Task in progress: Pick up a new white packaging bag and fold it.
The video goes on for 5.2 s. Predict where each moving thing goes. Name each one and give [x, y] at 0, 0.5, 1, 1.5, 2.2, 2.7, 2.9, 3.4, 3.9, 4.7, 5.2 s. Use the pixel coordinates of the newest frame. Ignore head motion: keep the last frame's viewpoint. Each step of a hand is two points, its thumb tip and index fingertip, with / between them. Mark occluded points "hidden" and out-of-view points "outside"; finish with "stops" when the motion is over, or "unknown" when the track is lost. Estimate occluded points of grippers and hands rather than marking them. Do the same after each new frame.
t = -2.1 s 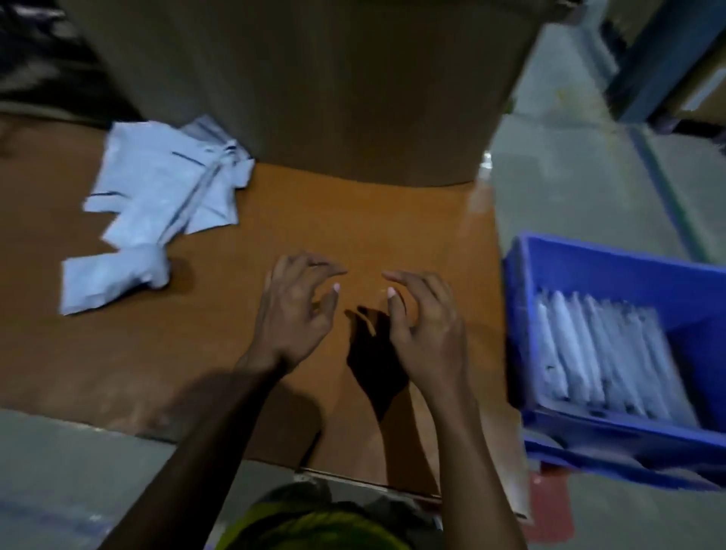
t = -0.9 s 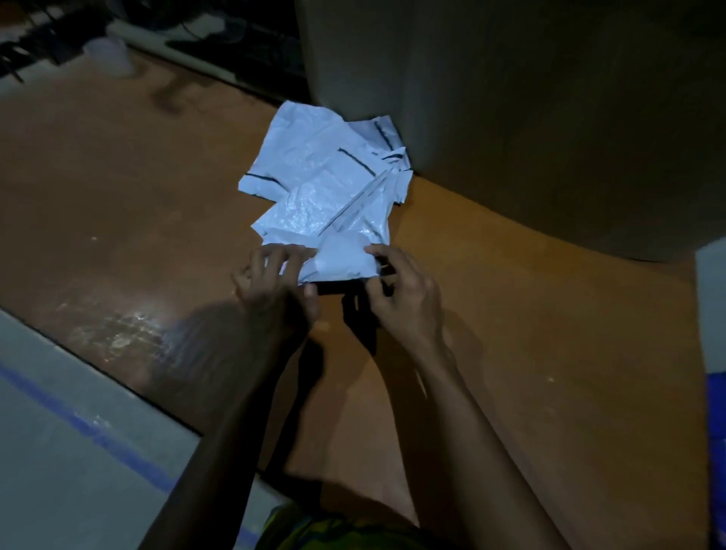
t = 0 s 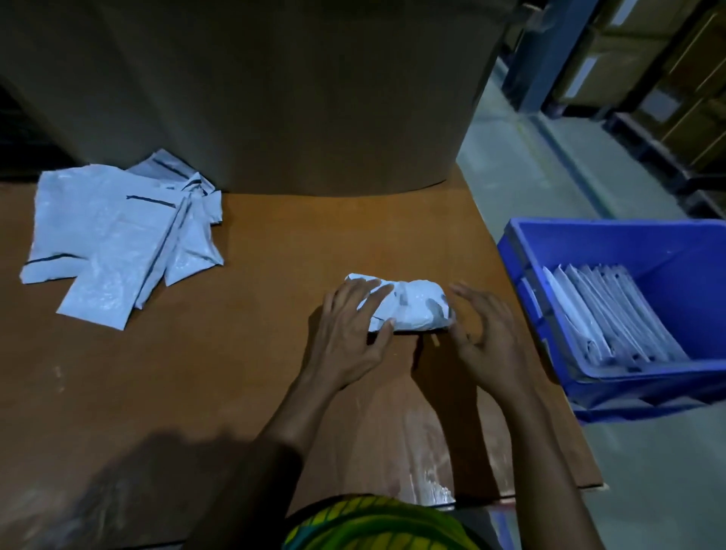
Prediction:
white packaging bag: [397, 304] [396, 294] [399, 279] [400, 287] [398, 300] [400, 298] [403, 297] [404, 303] [402, 299] [405, 307] [404, 309]
left hand: [388, 318]/[387, 287] [385, 312]/[378, 277] [388, 289]/[380, 259] [390, 304]/[380, 273] [372, 308]/[368, 281] [345, 303]/[342, 274] [346, 307]/[343, 279] [389, 307]/[384, 277] [394, 313]/[396, 282] [377, 309]/[373, 283] [390, 297]/[384, 275]
right hand: [452, 319]/[451, 286] [402, 310]/[409, 284] [400, 288]/[408, 267] [401, 299]/[408, 274] [399, 314]/[407, 287] [359, 300]/[363, 275] [359, 297]/[364, 270] [409, 304]/[406, 282] [409, 304]/[409, 279] [417, 306]/[417, 282] [407, 289]/[403, 264]

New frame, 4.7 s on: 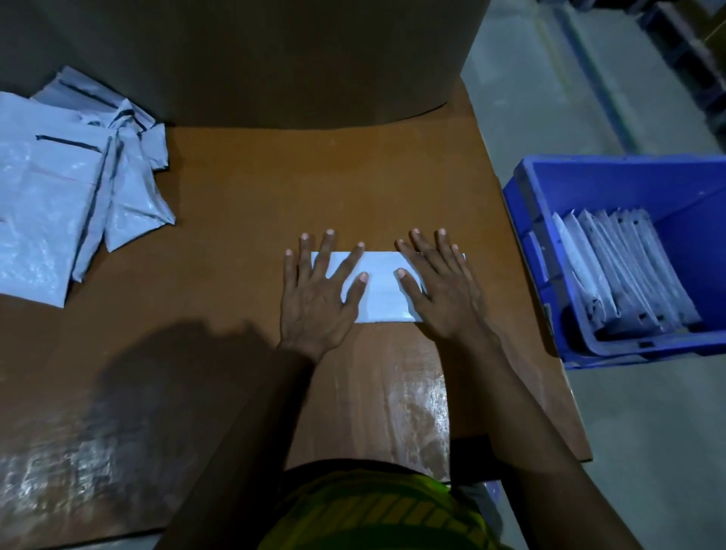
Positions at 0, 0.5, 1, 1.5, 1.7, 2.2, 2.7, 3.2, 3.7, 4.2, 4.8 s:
white packaging bag: [388, 287] [388, 286] [383, 285] [389, 286] [389, 286] [385, 288] [387, 286] [379, 281] [389, 301] [382, 297] [380, 301]
left hand: [359, 276]/[354, 244] [373, 264]/[367, 234] [352, 264]/[351, 232] [359, 285]/[357, 255] [361, 292]/[359, 255] [316, 294]/[316, 270] [349, 323]/[346, 302] [326, 291]/[332, 287] [332, 249]/[333, 256] [406, 296]/[408, 291] [396, 316]/[405, 295]
right hand: [405, 271]/[407, 241] [393, 255]/[390, 222] [411, 261]/[416, 233] [400, 275]/[398, 244] [401, 280]/[399, 251] [427, 315]/[440, 279] [470, 315]/[468, 318] [460, 321]/[458, 302] [464, 270]/[473, 256] [440, 314]/[433, 295] [445, 301]/[437, 290]

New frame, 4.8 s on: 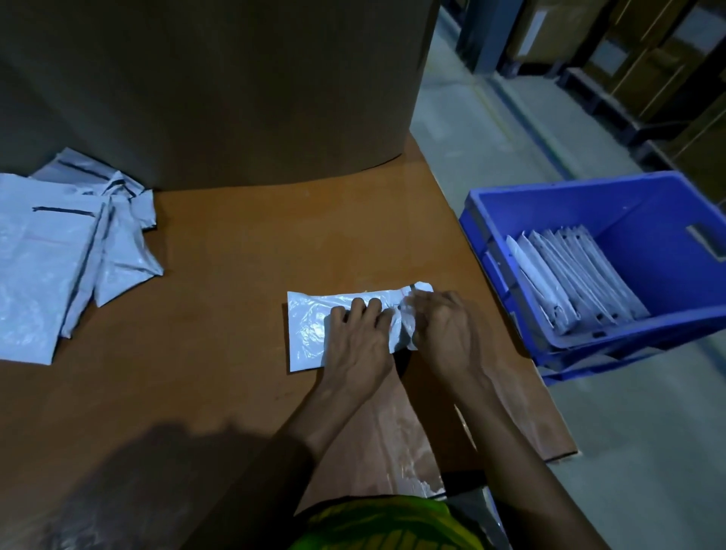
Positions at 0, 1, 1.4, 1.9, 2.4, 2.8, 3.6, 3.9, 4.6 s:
left hand: [377, 336]/[383, 318] [391, 322]/[390, 290] [375, 319]/[365, 285] [374, 323]/[369, 290] [333, 324]/[324, 290] [336, 320]/[333, 290] [327, 319]/[322, 289] [333, 322]/[332, 294] [328, 332]/[323, 300]
right hand: [420, 319]/[412, 310] [406, 314]/[404, 288] [405, 311]/[407, 288] [388, 309]/[392, 272] [367, 314]/[375, 284] [363, 312]/[372, 282] [343, 326]/[339, 293] [377, 325]/[372, 292] [344, 320]/[337, 288]

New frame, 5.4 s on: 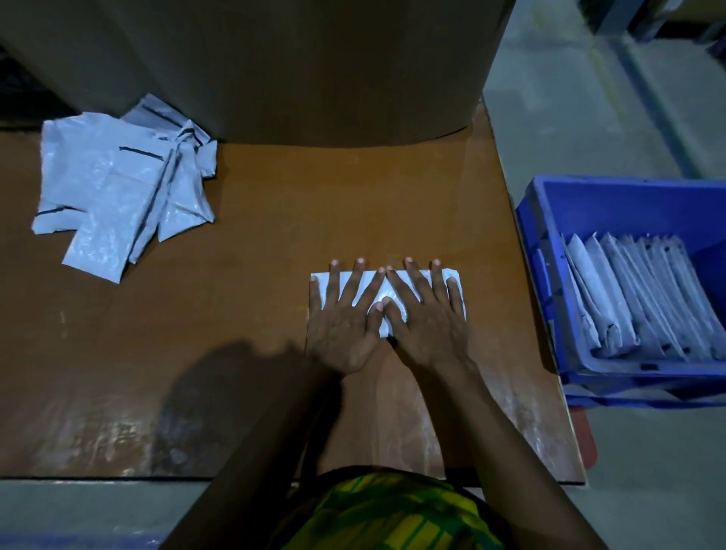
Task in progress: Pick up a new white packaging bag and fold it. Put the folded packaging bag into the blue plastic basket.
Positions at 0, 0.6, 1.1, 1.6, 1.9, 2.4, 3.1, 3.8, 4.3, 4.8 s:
white packaging bag: [387, 303] [389, 307] [385, 307] [382, 310] [384, 310] [460, 285] outside [716, 297] [707, 302] outside
left hand: [377, 302]/[376, 272] [376, 307]/[375, 272] [368, 303]/[360, 267] [352, 322]/[347, 292] [345, 296]/[334, 286] [413, 252]/[411, 242] outside [692, 250]/[687, 250] [714, 271]/[694, 271] [725, 269]/outside
right hand: [392, 301]/[396, 268] [394, 302]/[399, 268] [399, 299]/[397, 270] [412, 303]/[416, 271] [428, 291]/[438, 279] [522, 286]/[531, 284] outside outside [709, 305]/[706, 316] outside

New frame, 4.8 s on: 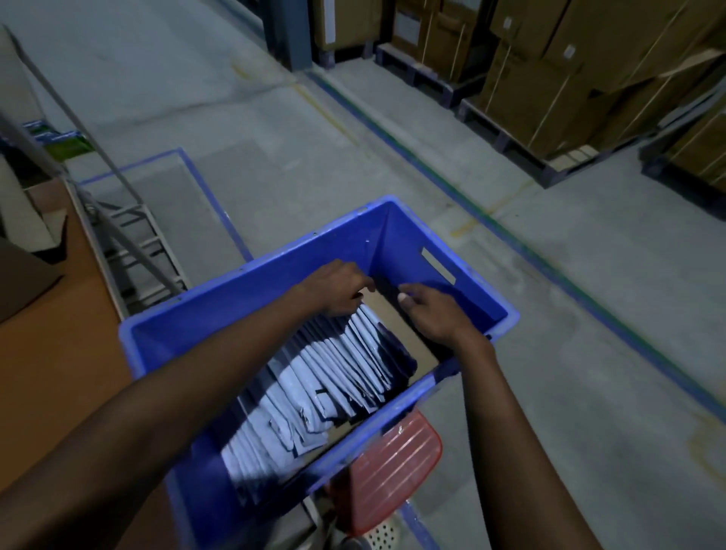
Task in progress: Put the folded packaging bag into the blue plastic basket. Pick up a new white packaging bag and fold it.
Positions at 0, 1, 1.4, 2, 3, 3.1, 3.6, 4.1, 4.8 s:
left hand: [362, 298]/[371, 287] outside outside outside outside outside outside outside outside
right hand: [400, 295]/[401, 287] outside outside outside outside outside outside outside outside

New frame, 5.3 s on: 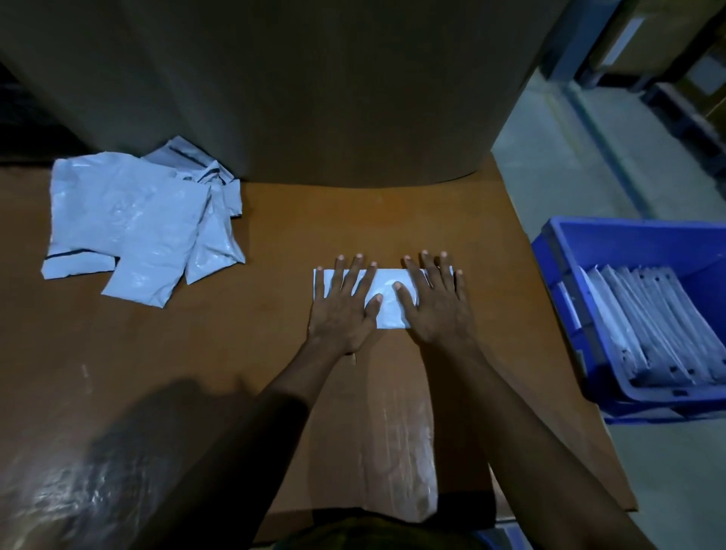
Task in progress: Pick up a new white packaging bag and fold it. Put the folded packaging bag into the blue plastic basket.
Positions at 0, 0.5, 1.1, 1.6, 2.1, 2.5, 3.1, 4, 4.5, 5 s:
white packaging bag: [387, 298] [391, 306] [587, 284] outside outside outside outside hidden hidden hidden
white packaging bag: [159, 240] [159, 240] [159, 240] [159, 240] [159, 240] [159, 240] [159, 240] [159, 240] [162, 234] [385, 258]
left hand: [377, 297]/[370, 267] [378, 314]/[385, 265] [538, 239]/[525, 232] outside [672, 285]/[669, 287] [673, 295]/[674, 301] [639, 276]/[660, 260] [180, 286]/[157, 265] [144, 275]/[151, 260] [326, 288]/[347, 272]
right hand: [401, 288]/[411, 260] [412, 316]/[421, 283] [624, 291]/[631, 283] outside outside outside/[710, 319] [711, 287]/[697, 275] [210, 255]/[194, 248] [219, 237]/[188, 223] [439, 276]/[420, 267]

